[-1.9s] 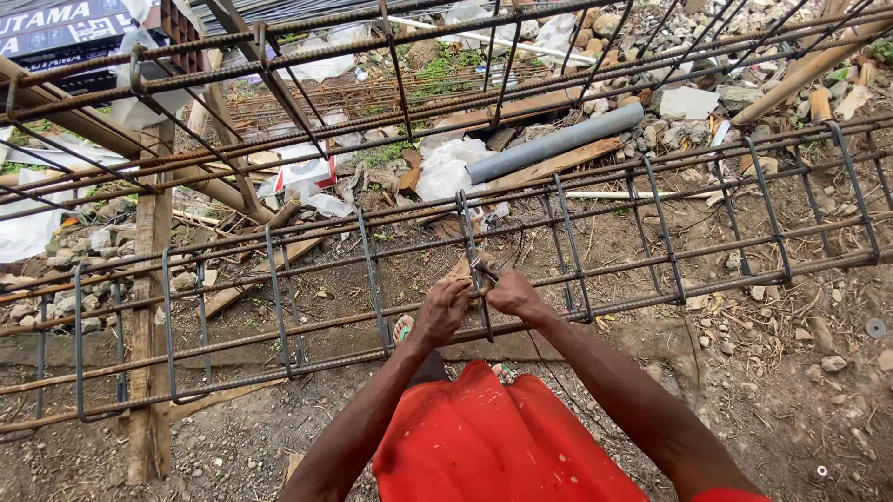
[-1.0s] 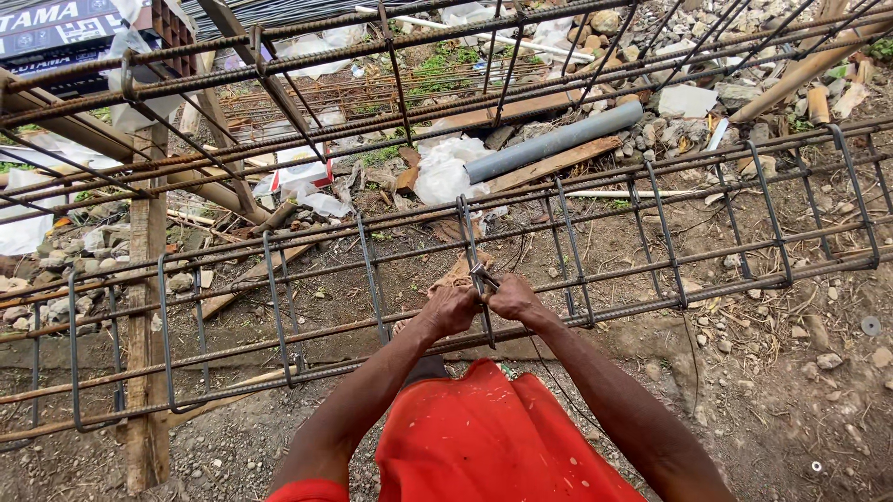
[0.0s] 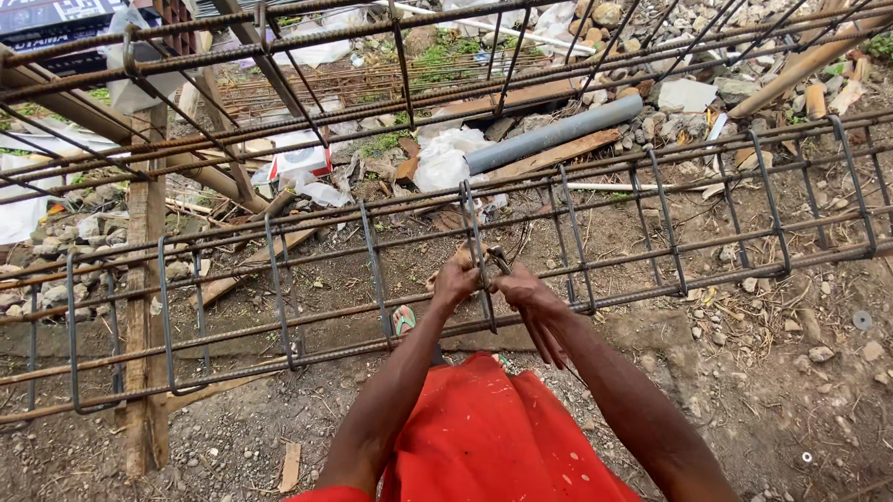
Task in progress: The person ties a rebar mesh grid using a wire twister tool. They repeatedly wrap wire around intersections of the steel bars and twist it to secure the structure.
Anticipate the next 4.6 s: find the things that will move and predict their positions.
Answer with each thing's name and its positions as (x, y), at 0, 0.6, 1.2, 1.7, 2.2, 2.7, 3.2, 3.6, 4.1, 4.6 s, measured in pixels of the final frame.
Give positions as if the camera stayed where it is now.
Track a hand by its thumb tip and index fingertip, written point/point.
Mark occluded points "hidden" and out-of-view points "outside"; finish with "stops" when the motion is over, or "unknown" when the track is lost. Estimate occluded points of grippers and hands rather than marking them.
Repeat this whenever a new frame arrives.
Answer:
long steel pincers with red handles: (526, 303) (527, 285) (506, 258) (515, 294) (533, 237) (570, 331) (547, 261) (542, 252) (552, 292) (553, 275)
thin dark tie wire strand: (530, 318) (558, 327) (539, 295) (554, 325) (553, 282) (525, 249) (522, 228) (528, 223) (545, 266) (564, 311)
left hand: (478, 271)/(477, 281) (491, 296)/(486, 287) (493, 287)/(488, 286) (483, 291)/(485, 295) (485, 266)/(486, 273) (487, 263)/(488, 257) (483, 256)/(484, 255) (499, 254)/(501, 250) (518, 308)/(521, 267) (528, 284)/(524, 275)
right hand: (503, 288)/(496, 287) (507, 287)/(505, 289) (485, 265)/(484, 262) (489, 293)/(490, 290) (502, 253)/(498, 237) (560, 340)/(534, 320) (550, 268)/(539, 268) (536, 263)/(530, 263) (524, 302)/(540, 305) (559, 303)/(547, 259)

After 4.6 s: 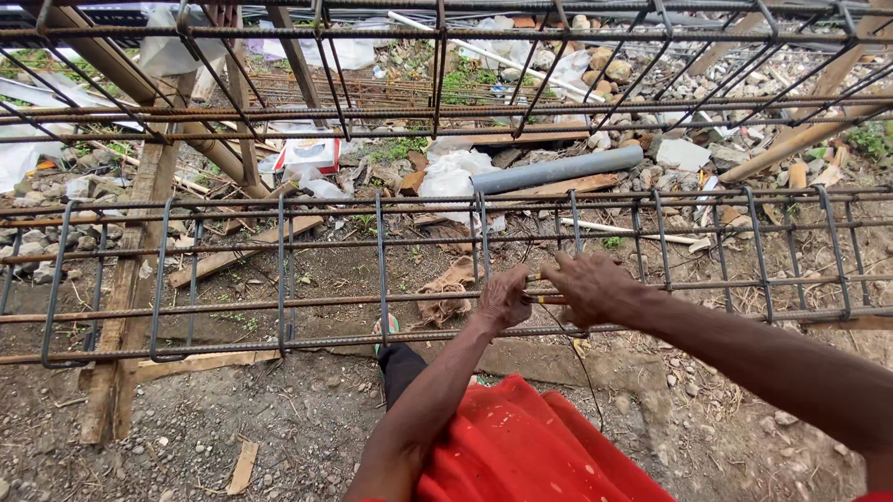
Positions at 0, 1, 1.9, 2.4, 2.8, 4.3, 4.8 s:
long steel pincers with red handles: (554, 290) (532, 352) (556, 320) (559, 307) (562, 306) (551, 292) (534, 351)
thin dark tie wire strand: (561, 326) hidden hidden (599, 352) (604, 346) (593, 300) (639, 332)
left hand: (527, 298)/(525, 288) (543, 348)/(544, 351) (553, 328)/(545, 323) (554, 321)/(570, 299) (554, 322)/(568, 295) (557, 298)/(556, 263) (548, 351)/(553, 344)
right hand: (559, 316)/(552, 272) (543, 377)/(536, 384) (558, 347)/(581, 326) (573, 305)/(581, 307) (605, 328)/(588, 315) (563, 296)/(572, 298) (551, 369)/(552, 390)

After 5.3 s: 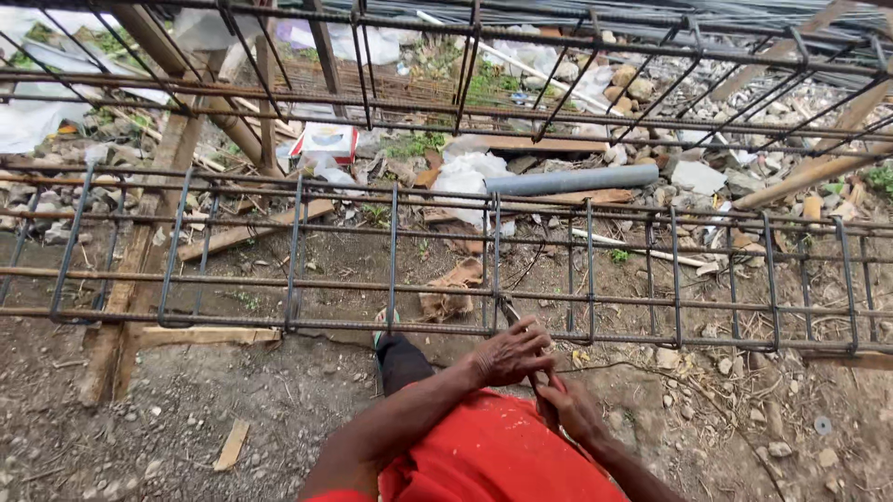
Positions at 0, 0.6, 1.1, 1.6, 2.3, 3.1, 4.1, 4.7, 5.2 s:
long steel pincers with red handles: (533, 351) (558, 342) (566, 285) (571, 277) (569, 286) (567, 295) (569, 310) (557, 354) (541, 343)
thin dark tie wire strand: (621, 364) hidden hidden hidden hidden (634, 325) hidden hidden hidden
left hand: (536, 366)/(560, 357) (572, 344)/(560, 347) (582, 305)/(579, 303) (586, 304)/(576, 299) (568, 303)/(561, 279) (569, 303)/(574, 273) (582, 322)/(574, 307) (567, 369)/(567, 363) (538, 301)/(530, 318)
right hand: (539, 390)/(543, 410) (640, 391)/(639, 404) (590, 322)/(586, 260) (604, 287)/(588, 257) (604, 302)/(598, 275) (587, 310)/(602, 309) (585, 335)/(599, 320) (569, 393)/(572, 401) (549, 372)/(558, 357)

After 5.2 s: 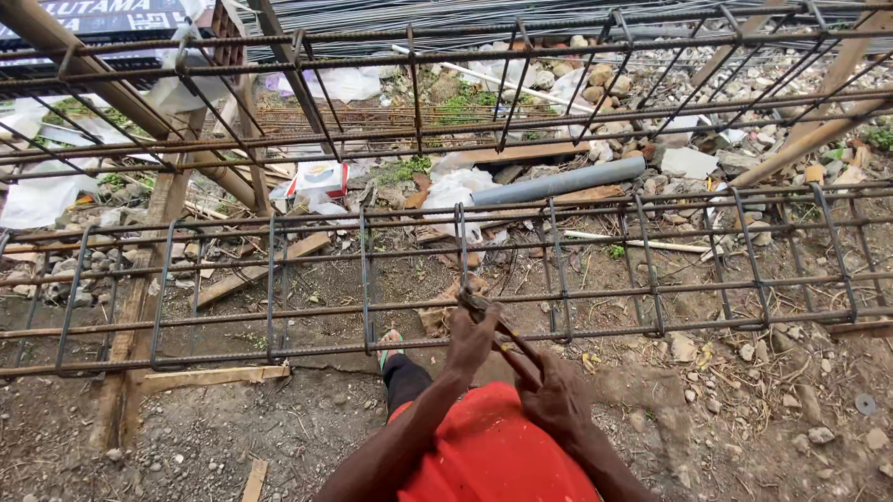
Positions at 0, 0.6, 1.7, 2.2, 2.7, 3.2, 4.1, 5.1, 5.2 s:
long steel pincers with red handles: (509, 346) (542, 365) (499, 280) (478, 277) (517, 276) (490, 235) (483, 244) stops
thin dark tie wire strand: hidden hidden (489, 227) (517, 280) (541, 324) (474, 203) (461, 181) (453, 187) (452, 188)
left hand: (499, 304)/(493, 322) (528, 308)/(546, 300) (444, 200)/(480, 227) (436, 184)/(454, 204) (446, 197)/(447, 201) (467, 204)/(464, 212) (460, 174)/(461, 174) (440, 190)/(444, 199) (442, 191)/(444, 200)
right hand: (521, 375)/(530, 359) (529, 351)/(525, 374) (477, 278)/(472, 280) (453, 259)/(455, 265) (504, 278)/(500, 281) (470, 219)/(467, 222) (469, 225)/(469, 227) (475, 223)/(474, 225) (476, 232)/(474, 235)

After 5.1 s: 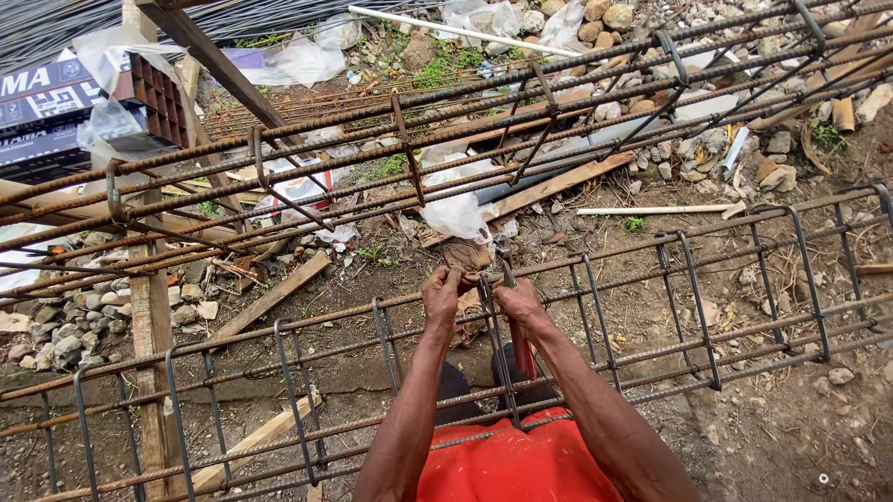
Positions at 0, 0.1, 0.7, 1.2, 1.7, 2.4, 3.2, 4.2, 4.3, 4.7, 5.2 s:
long steel pincers with red handles: (516, 312) (515, 314) (515, 312) (514, 312) (515, 311) (507, 308) (508, 310) (537, 305) (538, 300) (533, 297) (517, 243)
thin dark tie wire strand: (470, 257) (468, 255) (470, 248) (482, 277) (484, 278) (480, 277) (474, 275) (485, 277) (485, 276) (488, 273) (487, 257)
left hand: (457, 268)/(464, 279) (460, 268)/(464, 278) (461, 270)/(467, 280) (455, 296)/(460, 305) (480, 291)/(478, 295) (475, 295)/(471, 289) (458, 278)/(460, 284) (473, 291)/(474, 289) (473, 291)/(474, 289) (494, 285)/(483, 281) (488, 281)/(482, 285)
right hand: (501, 293)/(499, 293) (502, 297)/(499, 300) (499, 294)/(498, 299) (483, 281)/(493, 294) (485, 287)/(495, 297) (467, 287)/(495, 287) (473, 286)/(493, 288) (504, 292)/(507, 295) (510, 288)/(514, 291) (505, 283)/(505, 278) (491, 246)/(491, 245)

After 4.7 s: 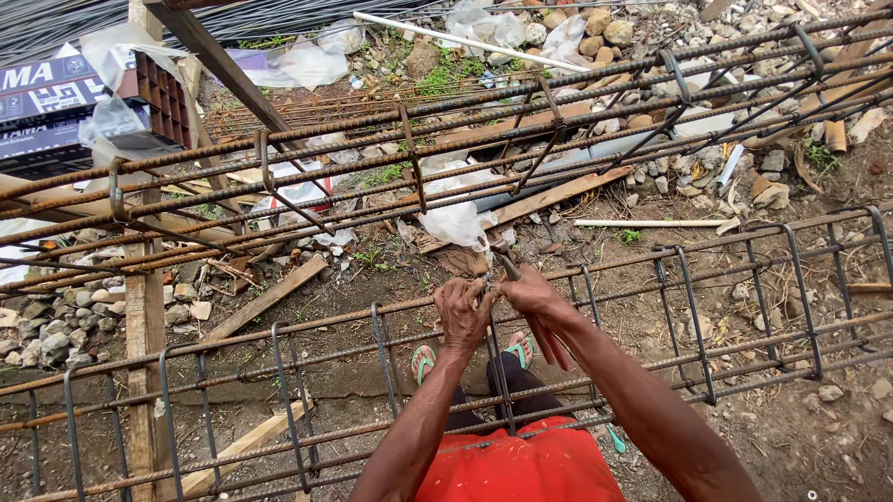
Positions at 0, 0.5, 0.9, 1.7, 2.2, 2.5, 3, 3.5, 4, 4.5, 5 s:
long steel pincers with red handles: (533, 307) (517, 253) (531, 307) (562, 226) (667, 265) (678, 293) (608, 323) (576, 256) (542, 238) (540, 258) (542, 265)
thin dark tie wire strand: (488, 282) (487, 266) (485, 279) (504, 239) (529, 286) (534, 299) (526, 324) (478, 224) (477, 231) hidden hidden
left hand: (493, 294)/(483, 290) (488, 289)/(482, 293) (482, 288)/(477, 290) (481, 264)/(480, 273) (475, 263)/(480, 265) (470, 259)/(468, 270) (453, 264)/(458, 272) (467, 248)/(469, 262) (473, 250)/(477, 264) (512, 279)/(518, 260) (556, 282)/(535, 266)
right hand: (505, 293)/(505, 287) (491, 254)/(491, 254) (503, 311)/(504, 313) (562, 243)/(534, 206) (638, 275)/(643, 255) (661, 316)/(666, 302) (619, 342)/(600, 341) (580, 261)/(554, 267) (550, 252)/(526, 255) (557, 274)/(552, 272) (537, 299)/(557, 249)

